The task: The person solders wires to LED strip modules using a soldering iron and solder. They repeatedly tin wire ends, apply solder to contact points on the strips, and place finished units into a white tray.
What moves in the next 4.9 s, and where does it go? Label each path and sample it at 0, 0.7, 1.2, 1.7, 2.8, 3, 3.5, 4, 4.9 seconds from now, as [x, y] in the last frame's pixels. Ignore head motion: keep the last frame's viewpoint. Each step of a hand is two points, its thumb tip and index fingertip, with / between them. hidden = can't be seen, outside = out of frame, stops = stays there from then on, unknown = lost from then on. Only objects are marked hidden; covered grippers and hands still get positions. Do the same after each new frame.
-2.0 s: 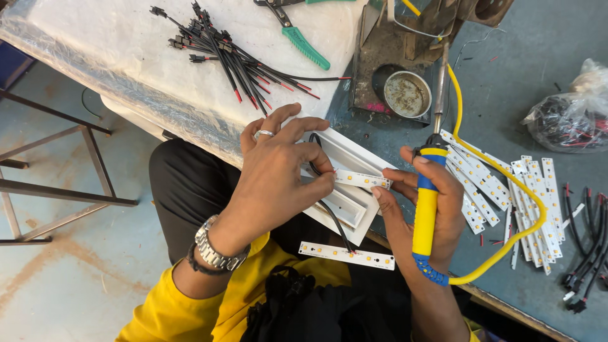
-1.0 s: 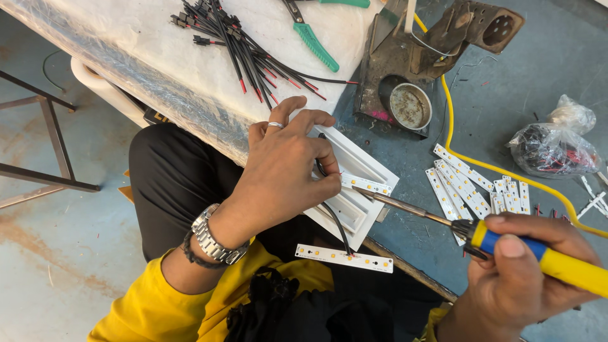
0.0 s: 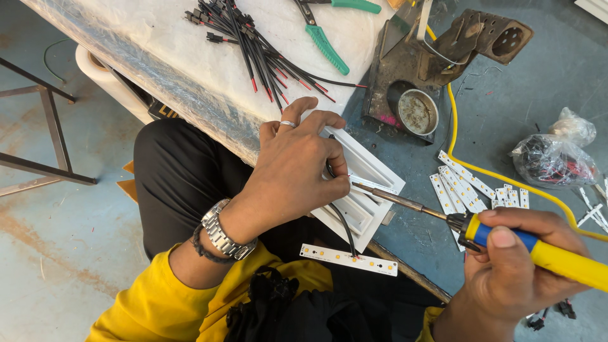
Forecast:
yellow and blue soldering iron: [494, 237] [494, 235] [485, 230] [505, 234] [505, 167] [504, 161] [471, 169] [502, 226] [440, 206]
white LED strip: [352, 180] [352, 179] [351, 178] [351, 181] [408, 153] [392, 165] [384, 161] [375, 193] [335, 193]
black wire lead: [330, 165] [328, 166] [327, 165] [326, 165] [339, 148] hidden hidden hidden [312, 177]
left hand: [337, 185]/[331, 182] [338, 188]/[331, 183] [336, 186]/[330, 182] [337, 186]/[329, 182] [378, 160]/[370, 157] [376, 170]/[368, 164] [382, 156]/[366, 158] [366, 189]/[359, 181] [325, 190]/[321, 186]
right hand: [501, 233]/[503, 232] [501, 233]/[499, 232] [492, 228]/[486, 224] [520, 232]/[535, 234] [416, 166]/[484, 171] [414, 162]/[479, 161] [390, 172]/[453, 175] [401, 230]/[492, 233] [363, 223]/[429, 207]

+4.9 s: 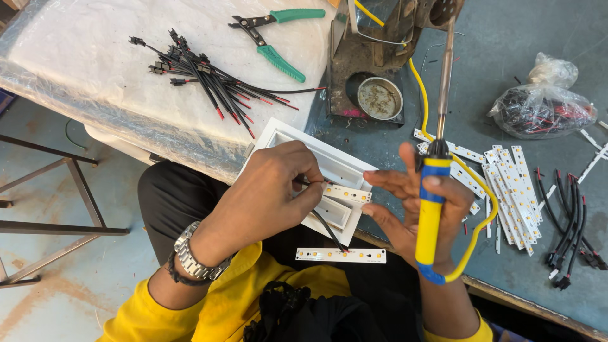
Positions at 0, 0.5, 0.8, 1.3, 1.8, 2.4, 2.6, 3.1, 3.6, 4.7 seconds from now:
yellow and blue soldering iron: [434, 179] [409, 182] [404, 189] [403, 159] [398, 168] [396, 169] [396, 168] [392, 168] [389, 168] [397, 167]
left hand: [317, 189]/[313, 186] [319, 185]/[312, 183] [322, 175]/[314, 176] [321, 179]/[314, 179] [320, 199]/[316, 196] [316, 196]/[310, 194] [318, 193]/[315, 187] [318, 196]/[312, 191] [317, 192]/[312, 186] [324, 190]/[316, 183]
right hand: [366, 212]/[421, 181] [361, 201]/[396, 186] [361, 201]/[390, 193] [362, 187]/[389, 158] [354, 192]/[384, 167] [353, 192]/[381, 168] [354, 191]/[380, 169] [350, 191]/[377, 165] [350, 192]/[375, 167] [356, 191]/[380, 168]

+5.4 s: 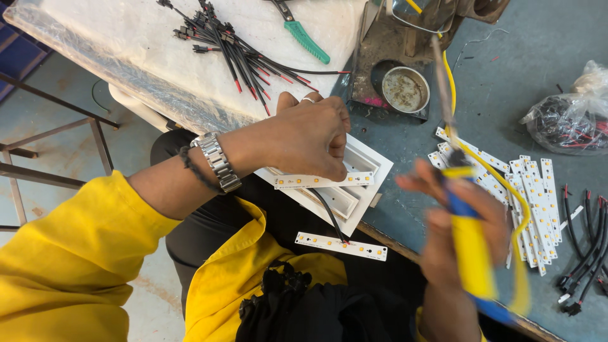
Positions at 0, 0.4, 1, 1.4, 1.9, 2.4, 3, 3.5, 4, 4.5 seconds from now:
yellow and blue soldering iron: [462, 193] [527, 279] [485, 239] [481, 238] [484, 237] [481, 228] [476, 227] [475, 212] [465, 218] [453, 222]
white LED strip: [323, 181] [328, 179] [333, 177] [333, 176] [334, 176] [333, 176] [331, 176] [330, 176] [348, 175] [339, 176]
left hand: [335, 178]/[323, 170] [341, 178]/[324, 167] [346, 176]/[327, 162] [352, 178]/[332, 160] [348, 178]/[331, 162] [342, 176]/[318, 160] [341, 176]/[319, 161] [336, 173]/[316, 166] [330, 169]/[326, 167] [326, 175]/[320, 172]
right hand: [435, 214]/[457, 187] [576, 285]/[553, 266] [497, 241]/[493, 230] [494, 241]/[513, 226] [494, 238]/[499, 229] [493, 228]/[488, 213] [484, 225]/[480, 210] [490, 211]/[476, 196] [474, 216]/[463, 201] [457, 220]/[448, 204]

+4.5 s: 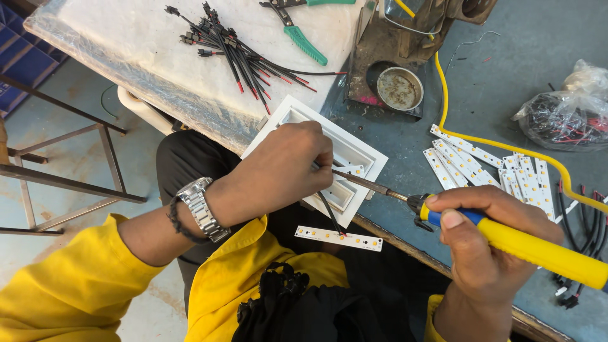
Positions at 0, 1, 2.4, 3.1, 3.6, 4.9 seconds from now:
yellow and blue soldering iron: [449, 215] [443, 216] [453, 218] [441, 219] [447, 221] [573, 136]
white LED strip: [338, 173] [333, 174] [332, 174] stops
black wire lead: [316, 165] [311, 164] [312, 160] [311, 160] [302, 160] [308, 164]
right hand: [453, 213]/[445, 197] [440, 213]/[431, 199] [447, 216]/[446, 203] [432, 217]/[432, 207] [434, 218]/[432, 206] [592, 169]/[571, 149]

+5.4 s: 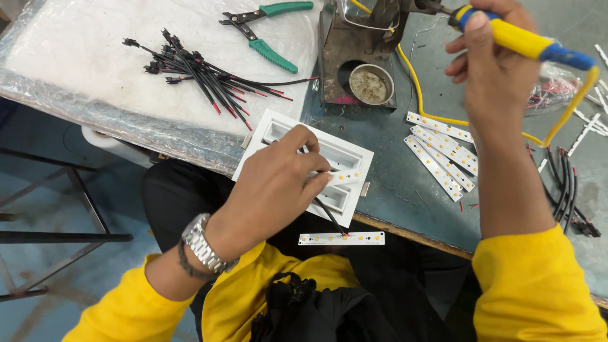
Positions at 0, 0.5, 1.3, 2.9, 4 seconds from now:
yellow and blue soldering iron: [480, 22] [470, 19] [444, 27] stops
white LED strip: [333, 178] [330, 192] [301, 198] outside hidden
white plastic light housing: [304, 168] [304, 168] [290, 173] outside outside
black wire lead: [306, 154] [318, 168] [291, 175] hidden hidden
left hand: [327, 178]/[321, 175] [330, 236]/[322, 152] [283, 206]/[263, 162] [370, 226]/[363, 170] [375, 219]/[377, 184]
right hand: [479, 19]/[476, 13] [467, 22]/[470, 16] [303, 158]/[303, 139] outside unknown

